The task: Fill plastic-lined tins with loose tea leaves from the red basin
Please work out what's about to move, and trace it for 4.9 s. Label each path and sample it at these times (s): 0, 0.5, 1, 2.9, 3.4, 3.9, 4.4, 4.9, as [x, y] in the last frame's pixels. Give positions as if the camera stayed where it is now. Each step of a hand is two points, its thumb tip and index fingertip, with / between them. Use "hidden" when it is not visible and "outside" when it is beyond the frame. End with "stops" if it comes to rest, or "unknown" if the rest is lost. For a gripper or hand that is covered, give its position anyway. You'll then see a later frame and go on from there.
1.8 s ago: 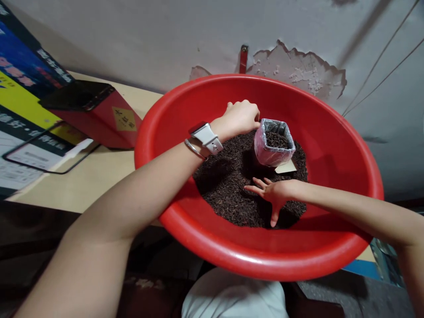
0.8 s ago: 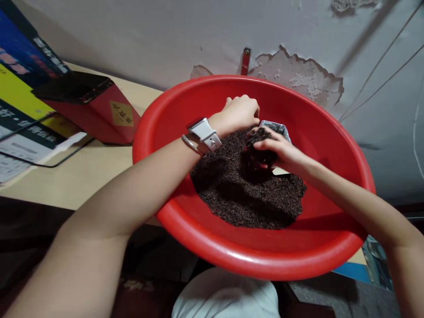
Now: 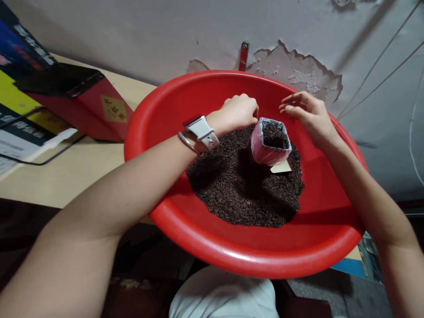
left hand: [257, 123]/[257, 121] [256, 127]/[258, 122] [257, 128]/[256, 123] [259, 143]/[261, 144] [271, 116]/[276, 115] [260, 119]/[265, 119] [258, 119]/[264, 119] [255, 118]/[261, 118]
right hand: [285, 105]/[281, 103] [272, 223]/[261, 192] [263, 229]/[256, 184] unknown

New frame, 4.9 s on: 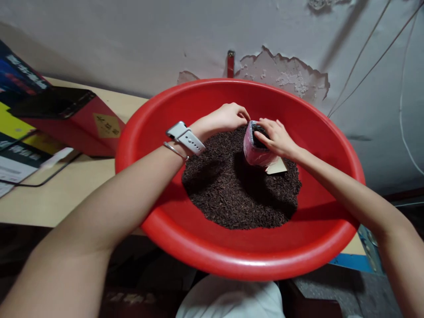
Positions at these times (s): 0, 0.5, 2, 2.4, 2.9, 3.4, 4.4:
clear plastic liner bag: [257, 147] [248, 143] stops
right hand: [253, 135]/[251, 126] [229, 229]/[200, 191] [260, 112]/[261, 103] [258, 133]/[254, 125] [245, 143]/[238, 137] [249, 200]/[217, 180] [251, 218]/[235, 203]

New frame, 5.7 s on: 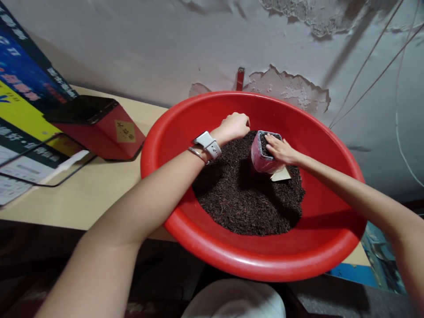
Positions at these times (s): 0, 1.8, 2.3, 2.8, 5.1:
red tea tin: [265, 155] hidden [261, 168] stops
clear plastic liner bag: [264, 152] hidden [271, 132] [274, 123] [269, 135]

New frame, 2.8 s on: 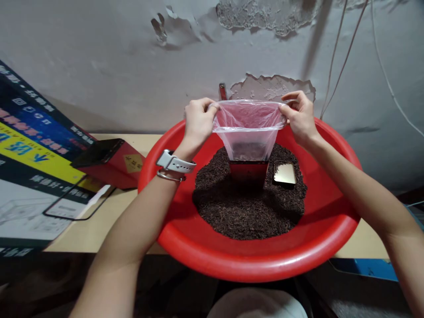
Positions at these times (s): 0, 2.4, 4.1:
clear plastic liner bag: [249, 127] [250, 138] [250, 138]
left hand: [216, 109]/[220, 114] [192, 94]/[192, 88] [223, 98]/[224, 115]
right hand: [277, 108]/[276, 102] [289, 195]/[276, 179] unknown

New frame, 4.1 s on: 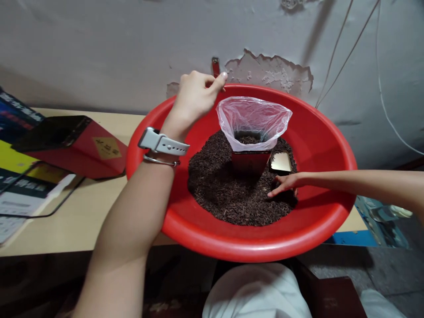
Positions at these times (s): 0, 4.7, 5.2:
clear plastic liner bag: [252, 124] [247, 136] [263, 142]
left hand: [230, 73]/[226, 95] [255, 141]/[248, 130] [262, 144]/[261, 148]

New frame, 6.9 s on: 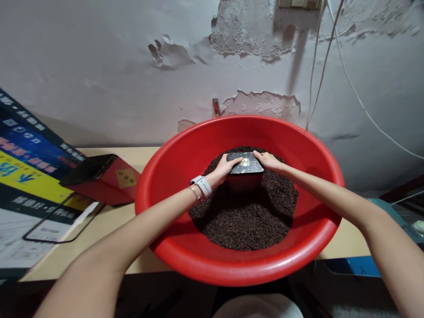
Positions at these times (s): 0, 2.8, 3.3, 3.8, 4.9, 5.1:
red tea tin: [245, 177] hidden [364, 260] [384, 244] hidden hidden
black tin lid with gold underside: [245, 163] hidden [368, 251] [387, 231] hidden hidden
red tea tin with gold diamond label: [104, 179] hidden hidden hidden hidden [119, 163]

